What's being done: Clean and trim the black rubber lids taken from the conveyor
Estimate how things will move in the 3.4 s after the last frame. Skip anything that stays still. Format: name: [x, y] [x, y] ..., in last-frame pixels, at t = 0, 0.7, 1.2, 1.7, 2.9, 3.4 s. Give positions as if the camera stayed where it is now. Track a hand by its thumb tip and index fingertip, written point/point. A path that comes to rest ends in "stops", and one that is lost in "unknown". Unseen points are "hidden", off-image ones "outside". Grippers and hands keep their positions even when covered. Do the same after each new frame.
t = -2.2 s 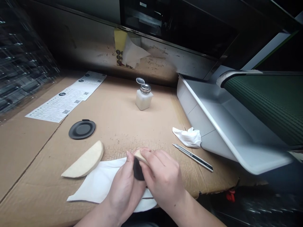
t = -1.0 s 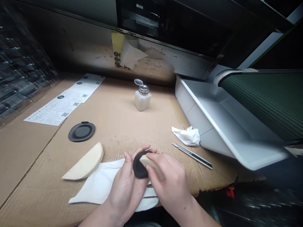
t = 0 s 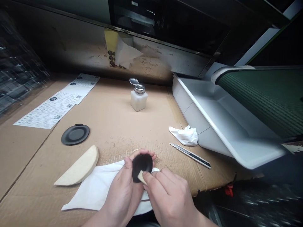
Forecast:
black rubber lid: [142, 167] [141, 167] [142, 167] [141, 166] [143, 161] [150, 177]
half-round beige sponge: [143, 177] [172, 149] [145, 172] [168, 164] [174, 170] [174, 170]
silver and black utility knife: [191, 155] [191, 155] [191, 155] [191, 155] [187, 152] [177, 146]
left hand: [129, 155]/[146, 152] [127, 152]/[145, 149] [129, 153]/[146, 152] [128, 153]/[143, 148] [125, 155]/[145, 152] [156, 198]/[152, 157]
right hand: [151, 183]/[145, 174] [177, 152]/[171, 147] [150, 177]/[143, 171] [167, 167]/[164, 158] [179, 147]/[175, 148] [172, 165]/[168, 158]

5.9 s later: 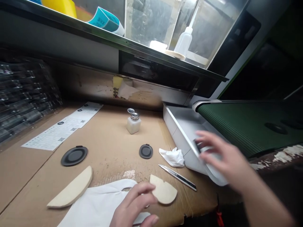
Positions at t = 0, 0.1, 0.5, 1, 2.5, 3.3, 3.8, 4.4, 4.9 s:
black rubber lid: [198, 146] [163, 178] [137, 187] [132, 189] [132, 189] [131, 186] stops
half-round beige sponge: [163, 190] [163, 190] [163, 190] [163, 190] [163, 190] [157, 188] [138, 198] [139, 184] [140, 181]
crumpled white cloth: [173, 157] [173, 157] [164, 153] [147, 175] [149, 162] [175, 160] stops
right hand: [200, 151]/[198, 134] [170, 184]/[165, 156] [161, 157]/[158, 155] [146, 164]/[144, 167] [152, 163]/[153, 167] [158, 199]/[153, 180] [140, 204]/[131, 196] [142, 191]/[135, 186] [144, 184]/[137, 180]

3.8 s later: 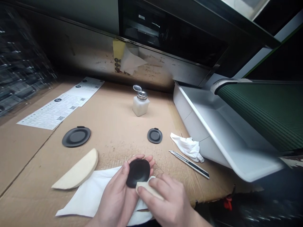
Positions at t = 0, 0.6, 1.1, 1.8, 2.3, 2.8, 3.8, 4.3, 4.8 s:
black rubber lid: [138, 173] [138, 174] [139, 175] [139, 175] [138, 174] [137, 172] [139, 178] [139, 176] [134, 181]
half-round beige sponge: [149, 189] [149, 173] [151, 169] [157, 174] [148, 195] [135, 192] [147, 186] [165, 172] [131, 153]
left hand: [129, 160]/[143, 158] [131, 161]/[143, 158] [132, 162]/[144, 159] [132, 162]/[144, 159] [130, 161]/[141, 158] [131, 162]/[141, 159] [134, 165]/[146, 161] [124, 159]/[142, 155] [130, 162]/[143, 157]
right hand: [151, 193]/[141, 186] [153, 179]/[145, 174] [155, 172]/[147, 167] [163, 177]/[154, 172] [155, 193]/[147, 189] [141, 196]/[133, 194] [151, 182]/[143, 185] [164, 169]/[163, 157] [141, 159]/[137, 150]

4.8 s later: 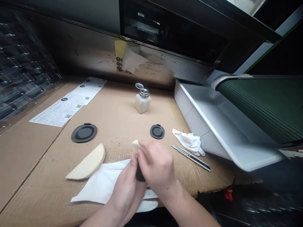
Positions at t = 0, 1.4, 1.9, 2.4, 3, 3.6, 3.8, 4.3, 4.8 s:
black rubber lid: [140, 172] [143, 167] [141, 166] [144, 162] [145, 165] [147, 167] stops
half-round beige sponge: [137, 146] [154, 166] [144, 165] [138, 168] [182, 169] [152, 165] [156, 171] [162, 165] [156, 168]
left hand: [135, 155]/[147, 151] [131, 152]/[148, 148] [130, 152]/[148, 150] [127, 152]/[148, 150] [129, 151]/[148, 148] [135, 154]/[152, 152] stops
right hand: [146, 151]/[142, 143] [157, 167]/[152, 162] [148, 169]/[143, 164] [143, 172]/[136, 162] [178, 167]/[175, 161] [161, 173]/[155, 167] [157, 179]/[150, 170] [169, 172]/[160, 166] [159, 177]/[154, 166]

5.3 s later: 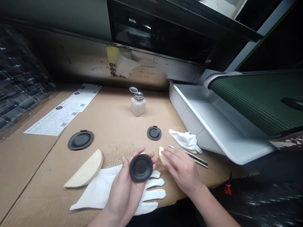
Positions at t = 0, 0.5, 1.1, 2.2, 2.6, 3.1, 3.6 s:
black rubber lid: [141, 168] [140, 161] [154, 175] [145, 192] [144, 192] [143, 187] [144, 185]
half-round beige sponge: [164, 156] [167, 157] [172, 158] stops
silver and black utility knife: [192, 157] [192, 157] [183, 151] [207, 173] [203, 172] [188, 168] [185, 152]
left hand: [128, 155]/[143, 150] [122, 158]/[144, 149] [163, 185]/[153, 157] [160, 197]/[155, 172] [156, 199]/[153, 173] [154, 196]/[148, 172] [152, 195]/[145, 165]
right hand: [165, 160]/[161, 152] [141, 149]/[140, 154] [181, 151]/[179, 149] [202, 187]/[184, 180] [197, 185]/[187, 185] [192, 170]/[182, 169] [179, 157]/[173, 148]

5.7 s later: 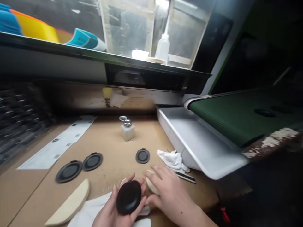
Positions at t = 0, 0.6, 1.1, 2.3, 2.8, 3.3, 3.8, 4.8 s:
half-round beige sponge: [152, 183] [131, 210] [155, 177] [119, 197] [127, 202] [132, 185] [125, 173] [165, 193]
silver and black utility knife: [181, 175] [181, 175] [181, 175] [181, 175] [181, 175] [181, 175] [181, 175] [174, 174]
left hand: [122, 182]/[134, 174] [114, 185]/[128, 181] [114, 185]/[129, 177] [110, 186]/[126, 181] [113, 185]/[128, 180] [115, 184]/[129, 179] [115, 186]/[127, 178] [113, 185]/[127, 176]
right hand: [142, 204]/[142, 177] [137, 208]/[127, 206] [151, 180]/[146, 172] [123, 200]/[115, 194] [128, 203]/[123, 196] [136, 186]/[129, 183] [125, 175]/[122, 169] [167, 172]/[166, 170]

